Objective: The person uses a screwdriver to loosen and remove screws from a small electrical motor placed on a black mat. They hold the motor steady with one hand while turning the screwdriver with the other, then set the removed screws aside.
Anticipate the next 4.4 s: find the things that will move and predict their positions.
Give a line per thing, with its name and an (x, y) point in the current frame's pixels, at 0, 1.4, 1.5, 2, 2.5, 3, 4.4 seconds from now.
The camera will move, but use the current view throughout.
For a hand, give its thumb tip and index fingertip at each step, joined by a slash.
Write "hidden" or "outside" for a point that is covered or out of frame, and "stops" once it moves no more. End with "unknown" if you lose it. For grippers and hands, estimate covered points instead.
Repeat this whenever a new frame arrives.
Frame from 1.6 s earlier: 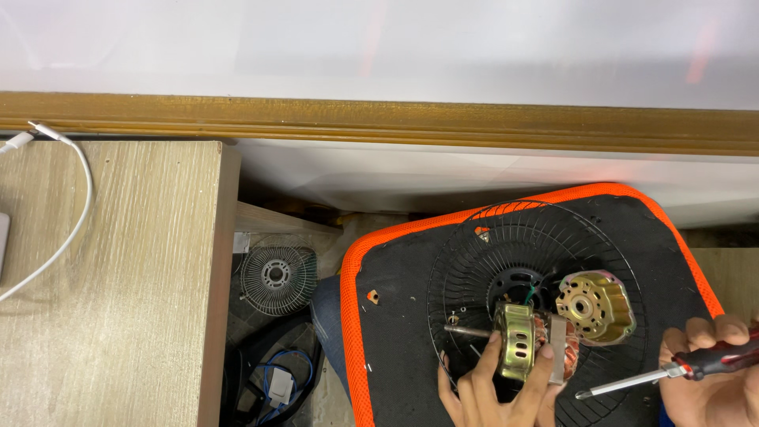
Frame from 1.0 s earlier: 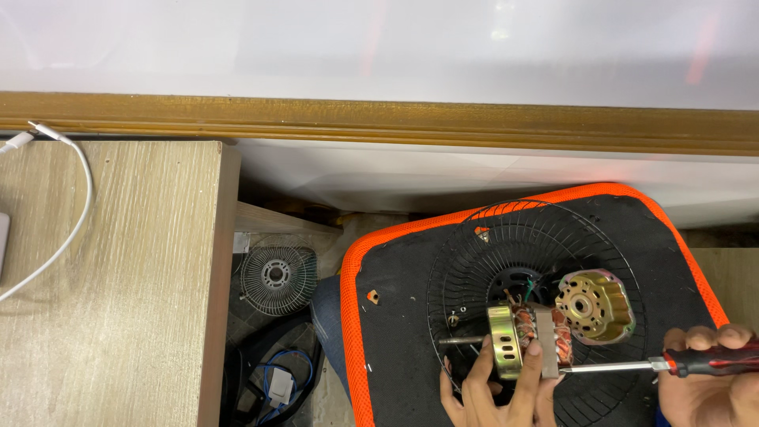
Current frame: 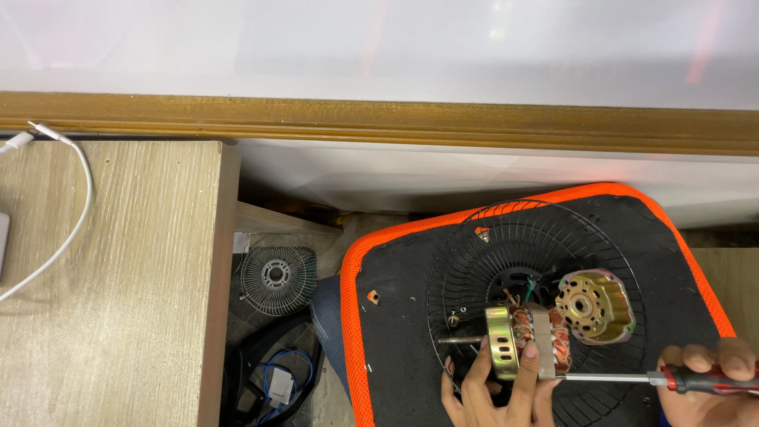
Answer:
red and black screwdriver: (664, 378) (664, 378) (663, 375) (667, 382) (657, 369) (663, 380) (648, 348)
right hand: outside/(752, 389) outside outside outside/(757, 308) (758, 370)/(732, 343) (751, 388)/(741, 364) outside/(736, 313)

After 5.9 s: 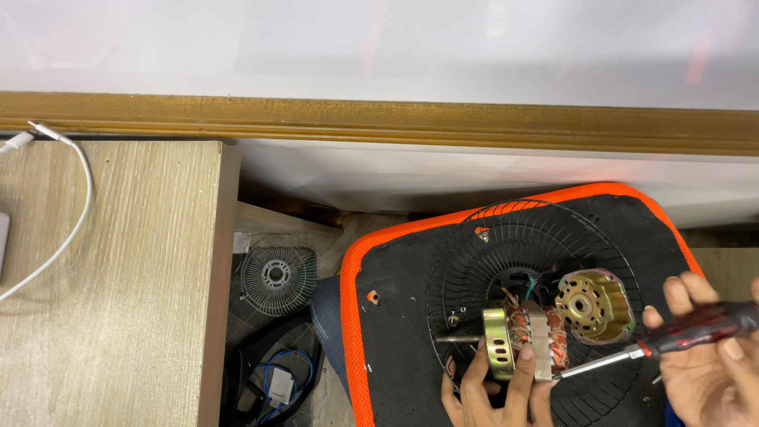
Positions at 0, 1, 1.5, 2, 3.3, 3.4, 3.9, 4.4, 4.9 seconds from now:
red and black screwdriver: (644, 349) (641, 354) (641, 360) (636, 365) (673, 337) (677, 338) (680, 353) (673, 358) (690, 372)
small electric motor with copper windings: (524, 343) (520, 342) (518, 341) (512, 339) (523, 316) (524, 316) (524, 348) (540, 355) (547, 367)
black wire fan grille: (534, 311) (534, 311) (534, 311) (534, 311) (534, 311) (534, 311) (542, 309) (535, 309) (554, 297)
brass motor end cap: (594, 307) (594, 307) (594, 307) (594, 307) (594, 307) (594, 307) (604, 315) (594, 299) (615, 305)
left hand: (550, 380)/(526, 351) (550, 380)/(521, 347) (552, 378)/(513, 345) (531, 368)/(502, 343) (539, 342)/(521, 315) (538, 347)/(520, 312) (554, 364)/(502, 331) (573, 377)/(546, 339) (563, 382)/(555, 373)
right hand: (728, 341)/(752, 303) (737, 357)/(741, 328) (735, 362)/(717, 340) (715, 358)/(707, 326) (746, 363)/(741, 350) (749, 364)/(744, 349) (755, 370)/(749, 351) (754, 362)/(744, 349) (758, 392)/(746, 363)

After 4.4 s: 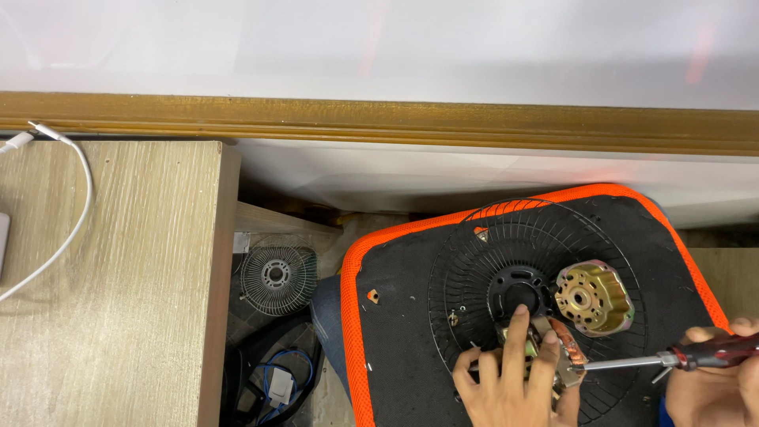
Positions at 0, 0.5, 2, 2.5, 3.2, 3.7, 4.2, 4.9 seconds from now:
red and black screwdriver: (674, 358) (691, 372) (641, 402) (642, 391) (640, 402) (639, 399) (640, 392) (641, 399)
black wire fan grille: (535, 308) (554, 297) stops
brass motor end cap: (594, 299) (615, 305) (610, 295) stops
left hand: (574, 377)/(546, 338) (564, 382)/(555, 373) (540, 381)/(530, 338) (540, 377)/(528, 338) stops
right hand: (755, 362)/(744, 349) (758, 392)/(747, 363) (724, 403)/(726, 372) (757, 404)/(745, 376) (741, 404)/(744, 396) (752, 399)/(745, 374) (755, 381)/(744, 351) (751, 386)/(745, 363)

